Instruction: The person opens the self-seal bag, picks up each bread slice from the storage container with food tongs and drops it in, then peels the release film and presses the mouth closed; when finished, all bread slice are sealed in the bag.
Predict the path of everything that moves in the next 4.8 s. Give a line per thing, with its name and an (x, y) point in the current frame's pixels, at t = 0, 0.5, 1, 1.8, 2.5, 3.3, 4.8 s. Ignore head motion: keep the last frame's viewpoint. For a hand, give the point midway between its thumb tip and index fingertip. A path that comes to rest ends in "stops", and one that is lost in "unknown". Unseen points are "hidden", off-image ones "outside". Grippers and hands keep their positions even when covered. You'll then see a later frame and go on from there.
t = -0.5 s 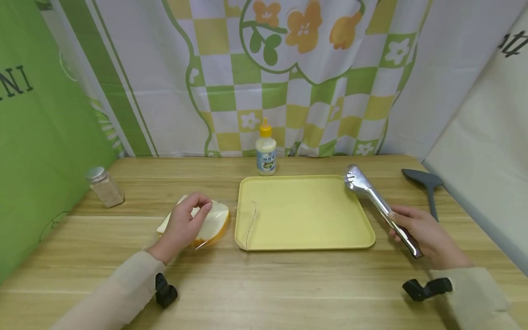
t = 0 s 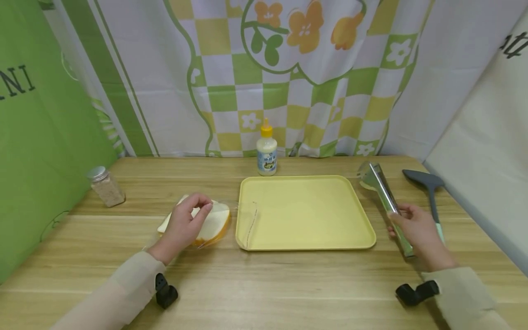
left hand: (216, 205) (217, 206) (219, 206) (231, 183) (253, 190) (251, 203) (250, 204)
right hand: (393, 208) (393, 208) (385, 208) (378, 193) (265, 197) (260, 203) (259, 205)

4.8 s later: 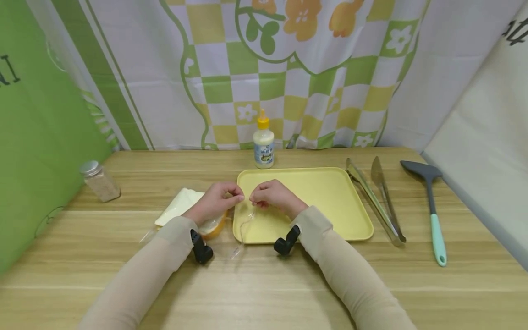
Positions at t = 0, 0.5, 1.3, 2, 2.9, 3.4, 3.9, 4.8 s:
thin release film strip: (244, 224) (246, 225) (245, 226) (246, 226) (246, 226) (246, 226) (248, 221) (252, 215)
right hand: (256, 199) (256, 198) (258, 199) (256, 193) (255, 200) (258, 198) (262, 197) (279, 211)

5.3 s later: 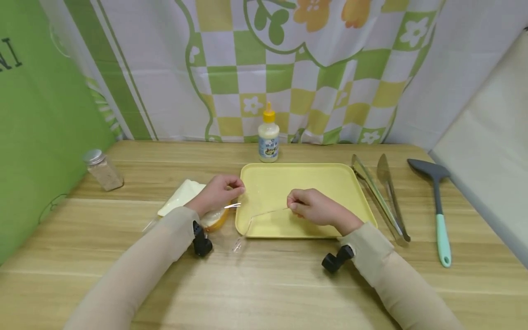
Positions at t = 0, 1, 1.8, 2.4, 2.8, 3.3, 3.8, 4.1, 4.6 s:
thin release film strip: (258, 214) (276, 218) (297, 210) (299, 248) (306, 243) (310, 245) (312, 244) (302, 249) (302, 249)
left hand: (248, 190) (248, 190) (248, 190) (248, 190) (248, 190) (248, 190) (248, 190) (248, 190) (240, 175)
right hand: (293, 206) (319, 210) (340, 205) (342, 235) (350, 235) (350, 236) (351, 229) (354, 224) (327, 205)

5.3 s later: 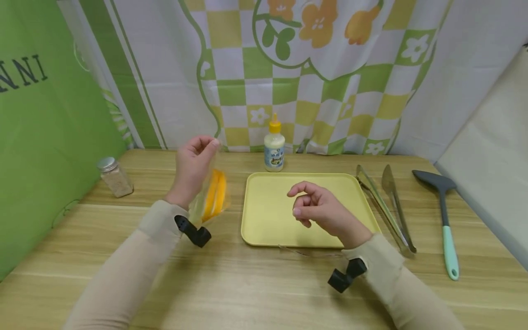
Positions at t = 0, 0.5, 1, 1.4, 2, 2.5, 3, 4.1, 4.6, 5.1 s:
clear self-seal bag with bread slices: (209, 194) (233, 183) (240, 183) (279, 188) (281, 192) (280, 199) (279, 204) (282, 209) (288, 217) (288, 219)
left hand: (224, 144) (224, 127) (233, 121) (243, 136) (239, 150) (241, 153) (237, 157) (234, 172) (238, 181) (238, 187)
right hand: (294, 204) (285, 209) (293, 190) (322, 159) (324, 158) (337, 157) (338, 158) (348, 172) (352, 171) (353, 176)

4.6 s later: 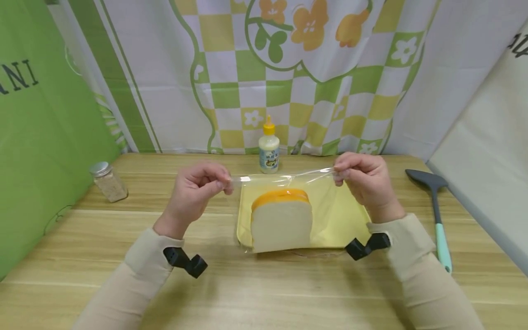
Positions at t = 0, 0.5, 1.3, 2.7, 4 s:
left hand: (231, 182) (232, 189) (234, 195) (250, 191) (227, 180)
right hand: (344, 171) (345, 176) (342, 183) (284, 201) (331, 171)

